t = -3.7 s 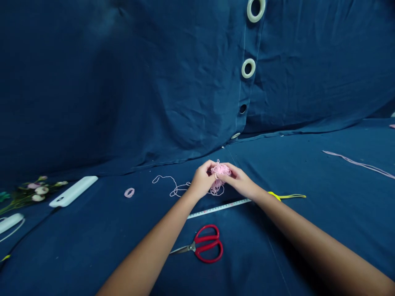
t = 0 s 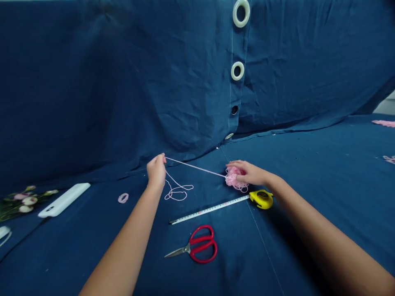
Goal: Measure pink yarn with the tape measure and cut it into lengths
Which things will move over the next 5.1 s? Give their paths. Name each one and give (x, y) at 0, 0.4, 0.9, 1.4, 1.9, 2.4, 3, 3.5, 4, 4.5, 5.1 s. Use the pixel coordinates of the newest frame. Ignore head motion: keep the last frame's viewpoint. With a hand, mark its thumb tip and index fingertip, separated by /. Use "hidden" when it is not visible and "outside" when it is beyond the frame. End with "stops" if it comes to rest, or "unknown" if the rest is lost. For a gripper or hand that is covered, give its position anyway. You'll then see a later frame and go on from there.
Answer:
bundle of pink yarn: (236, 177) (224, 174) (219, 169) (215, 171) (221, 175) (228, 169) (230, 175) (227, 168) (216, 173) (208, 178) (204, 195)
left hand: (163, 155)/(164, 163) (159, 152)/(155, 153) (219, 172)/(217, 171) (208, 168)/(208, 173) (204, 167)/(198, 177) (178, 146)/(170, 156) (183, 145)/(175, 157) (189, 157)/(186, 156) (209, 167)/(214, 159) (201, 162)/(207, 173) (194, 193)/(196, 192)
right hand: (237, 177)/(227, 166) (224, 178)/(221, 172) (220, 167)/(217, 165) (220, 167)/(219, 171) (229, 157)/(225, 160) (236, 163)/(234, 162) (229, 174)/(227, 158) (225, 163)/(221, 161) (222, 165)/(216, 157) (215, 177)/(214, 164) (217, 178)/(214, 177)

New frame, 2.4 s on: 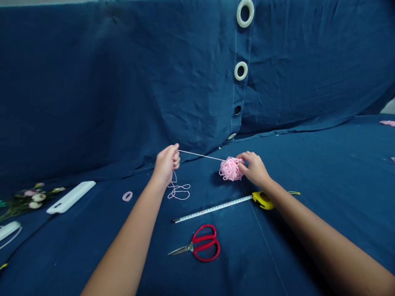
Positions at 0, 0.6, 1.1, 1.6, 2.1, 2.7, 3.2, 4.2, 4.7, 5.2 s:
bundle of pink yarn: (231, 169) (233, 174) (230, 168) (219, 172) (211, 177) (207, 194) (202, 190) (215, 180) (221, 169) (207, 155)
left hand: (181, 145)/(173, 155) (187, 144)/(179, 156) (192, 156)/(189, 155) (212, 166)/(217, 159) (204, 162)/(210, 173) (197, 192)/(199, 191) (190, 196)/(190, 191) (203, 182)/(200, 183) (218, 162)/(219, 164) (189, 139)/(189, 151)
right hand: (239, 163)/(237, 162) (232, 174)/(230, 158) (228, 163)/(224, 161) (225, 164)/(219, 157) (218, 177)/(217, 164) (220, 178)/(217, 177) (220, 186)/(219, 189) (231, 171)/(226, 175) (225, 141)/(220, 143) (223, 146)/(221, 146)

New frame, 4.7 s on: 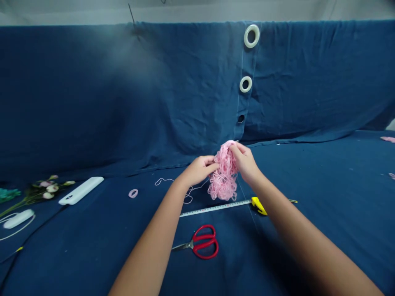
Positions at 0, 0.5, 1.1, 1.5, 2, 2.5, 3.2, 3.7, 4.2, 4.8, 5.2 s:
bundle of pink yarn: (224, 172) (213, 158) (208, 165) (224, 170) (225, 176) (228, 173) (234, 172) (229, 172) (232, 178) (229, 185) (206, 179)
left hand: (222, 165)/(223, 167) (198, 144)/(197, 153) (211, 144)/(213, 146) (212, 153)/(216, 156) (218, 190)/(213, 189) (215, 185)/(210, 188) (220, 183)/(217, 183) (210, 153)/(211, 161) (211, 168)/(213, 170) (226, 164)/(221, 175) (210, 148)/(216, 151)
right hand: (230, 147)/(225, 149) (227, 151)/(226, 151) (211, 171)/(211, 149) (228, 153)/(229, 152) (223, 182)/(227, 165) (231, 171)/(232, 163) (212, 171)/(211, 174) (216, 175)/(212, 174) (228, 153)/(225, 160) (223, 148)/(218, 154) (208, 169)/(208, 170)

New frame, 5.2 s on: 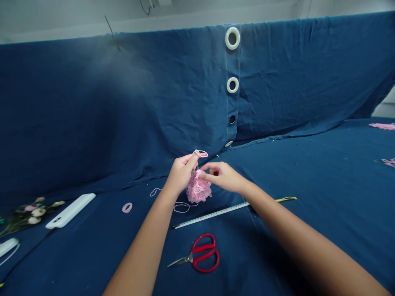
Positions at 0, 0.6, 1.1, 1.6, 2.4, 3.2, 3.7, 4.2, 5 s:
bundle of pink yarn: (199, 186) (205, 177) (210, 186) (210, 169) (210, 162) (201, 168) (210, 161) (206, 165) (206, 155)
left hand: (200, 153)/(207, 156) (162, 139)/(172, 140) (187, 149)/(195, 155) (140, 145)/(164, 152) (206, 166)/(207, 149) (194, 147)/(200, 156) (198, 153)/(202, 156) (209, 173)/(204, 150) (200, 162)/(201, 157)
right hand: (200, 175)/(201, 176) (216, 169)/(214, 170) (208, 183)/(209, 172) (213, 176)/(208, 160) (216, 164)/(207, 151) (211, 154)/(210, 158) (226, 144)/(226, 146) (203, 165)/(198, 156) (215, 156)/(213, 153)

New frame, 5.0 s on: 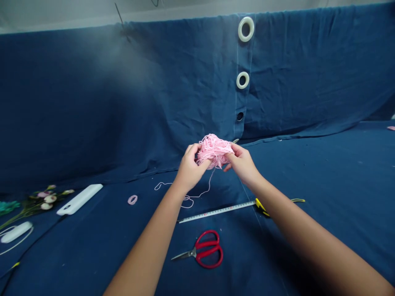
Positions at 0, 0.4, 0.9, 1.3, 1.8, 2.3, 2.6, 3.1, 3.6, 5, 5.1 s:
bundle of pink yarn: (214, 151) (217, 160) (213, 158) (225, 154) (215, 166) (219, 163) (218, 154) (208, 164) (223, 160) (213, 168) (215, 163)
left hand: (208, 158)/(209, 152) (213, 157)/(209, 155) (212, 153)/(212, 151) (207, 146)/(217, 159) (217, 160)/(223, 161) (216, 163)/(217, 142) (206, 146)/(224, 152) (212, 164)/(218, 152) (209, 151)/(216, 148) (213, 158)/(221, 161) (212, 161)/(215, 159)
right hand: (223, 153)/(221, 149) (217, 161)/(216, 150) (208, 167)/(208, 148) (221, 151)/(216, 147) (217, 175)/(208, 151) (215, 152)/(209, 153) (216, 159)/(215, 145) (217, 153)/(214, 145) (224, 153)/(216, 150) (215, 178)/(209, 165) (216, 173)/(213, 157)

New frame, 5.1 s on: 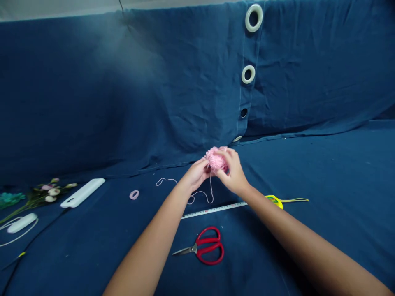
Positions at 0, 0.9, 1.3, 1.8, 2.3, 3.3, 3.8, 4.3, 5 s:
bundle of pink yarn: (217, 160) (250, 162) stops
left hand: (213, 157)/(217, 156) (207, 176)/(205, 178) (171, 193)/(174, 184) (184, 202)/(185, 205) (193, 210)/(193, 216) (179, 194)/(180, 200) (180, 195)/(181, 200) (183, 202)/(186, 204) (184, 201)/(184, 206)
right hand: (217, 170)/(215, 154) (255, 159)/(257, 151) (235, 193)/(229, 188) (212, 215)/(203, 204) (217, 206)/(215, 210) (221, 226)/(221, 230) unknown

